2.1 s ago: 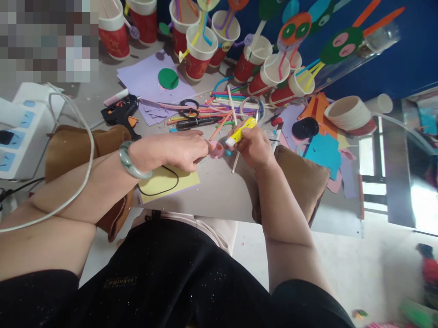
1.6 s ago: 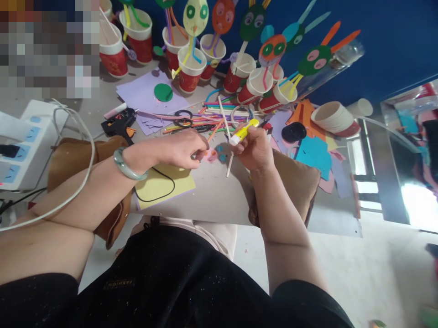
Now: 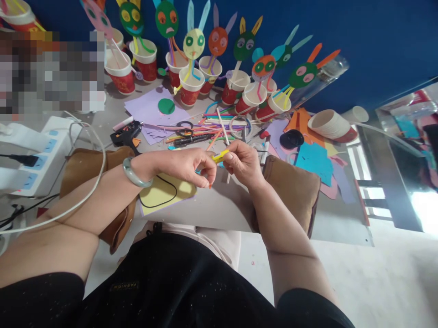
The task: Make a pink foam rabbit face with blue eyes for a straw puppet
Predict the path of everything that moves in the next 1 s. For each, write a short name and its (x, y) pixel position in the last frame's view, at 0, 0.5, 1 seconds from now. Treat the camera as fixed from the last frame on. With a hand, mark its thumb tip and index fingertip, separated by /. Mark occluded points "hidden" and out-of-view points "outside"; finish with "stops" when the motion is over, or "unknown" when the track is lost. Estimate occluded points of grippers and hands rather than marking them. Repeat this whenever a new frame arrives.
left hand: (204, 185)/(206, 187) (205, 180)/(206, 183) (184, 179)/(182, 180)
right hand: (226, 153)/(225, 156) (223, 157)/(219, 150) (219, 161)/(224, 154)

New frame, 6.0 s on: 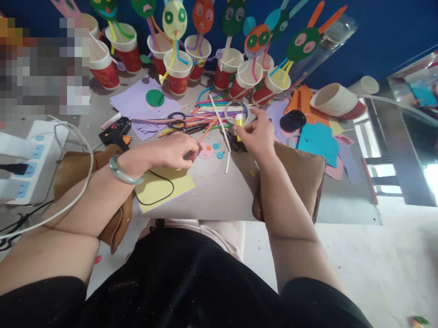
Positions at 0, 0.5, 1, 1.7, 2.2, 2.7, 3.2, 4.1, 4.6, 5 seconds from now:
left hand: (187, 162)/(188, 163) (201, 146)/(201, 147) (203, 147)/(201, 149) (200, 153)/(199, 154) (205, 155)/(204, 154) (202, 149)/(201, 153) (202, 150)/(202, 153) (199, 152)/(199, 155) (197, 152)/(198, 155) (191, 164)/(194, 168)
right hand: (232, 124)/(241, 114) (228, 120)/(234, 121) (208, 143)/(211, 145) (207, 151)/(208, 154) (208, 145)/(210, 148) (208, 145)/(210, 148) (207, 146)/(209, 149) (209, 152)/(210, 153) stops

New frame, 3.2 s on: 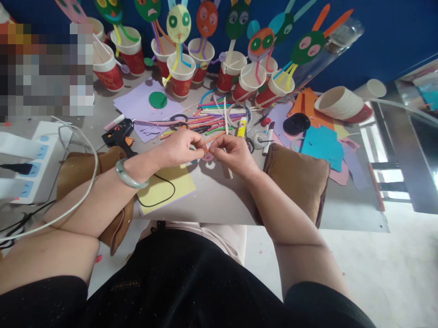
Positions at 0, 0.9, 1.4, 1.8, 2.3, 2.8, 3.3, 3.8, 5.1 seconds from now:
left hand: (204, 152)/(204, 155) (200, 154)/(201, 158) (199, 154)/(200, 158) (192, 166)/(195, 170) (188, 165)/(195, 168) (187, 165)/(197, 168) (187, 164)/(199, 167) (186, 164)/(199, 166) (189, 163)/(200, 163)

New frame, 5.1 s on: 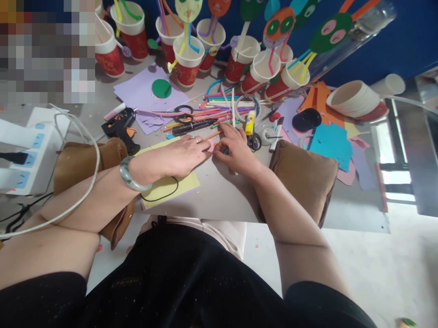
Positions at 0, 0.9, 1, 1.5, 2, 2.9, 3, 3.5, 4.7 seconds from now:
right hand: (215, 152)/(216, 155) (225, 152)/(218, 156) (225, 157)/(217, 160) (230, 160)/(215, 155) stops

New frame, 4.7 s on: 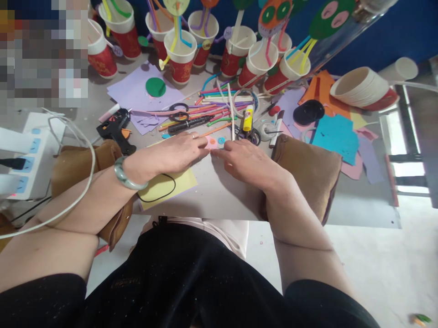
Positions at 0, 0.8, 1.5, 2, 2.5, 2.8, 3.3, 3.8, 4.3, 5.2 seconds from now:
pink foam rabbit face: (211, 143) (212, 143) (211, 143) (208, 139) (210, 135) (216, 130) (217, 127) (217, 129) (219, 132) (221, 133)
left hand: (201, 153)/(210, 155) (192, 156)/(207, 157) (195, 154)/(212, 154) (198, 150)/(194, 155) (202, 141)/(206, 125) (211, 132)/(206, 139) (217, 138)/(212, 140) (221, 138)/(211, 143) (224, 138)/(210, 147) (220, 141)/(210, 146)
right hand: (229, 159)/(211, 152) (228, 159)/(212, 152) (228, 157)/(220, 153) (210, 142)/(211, 137) (208, 138)/(218, 138) (212, 135)/(220, 135) (217, 135)/(222, 141) (215, 138)/(221, 144) (211, 141)/(217, 146) (211, 141)/(216, 145)

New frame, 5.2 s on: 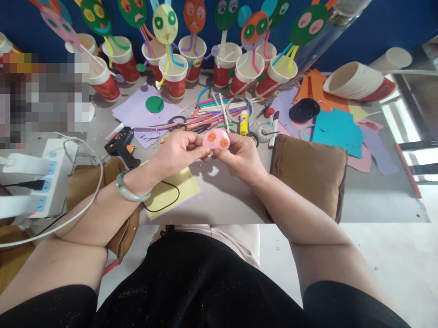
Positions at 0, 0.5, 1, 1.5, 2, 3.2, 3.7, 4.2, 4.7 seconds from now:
left hand: (216, 148)/(207, 154) (215, 150)/(206, 156) (212, 152)/(205, 157) (208, 149)/(204, 155) (211, 149)/(206, 150) (210, 152)/(205, 154) (206, 151)/(203, 155) stops

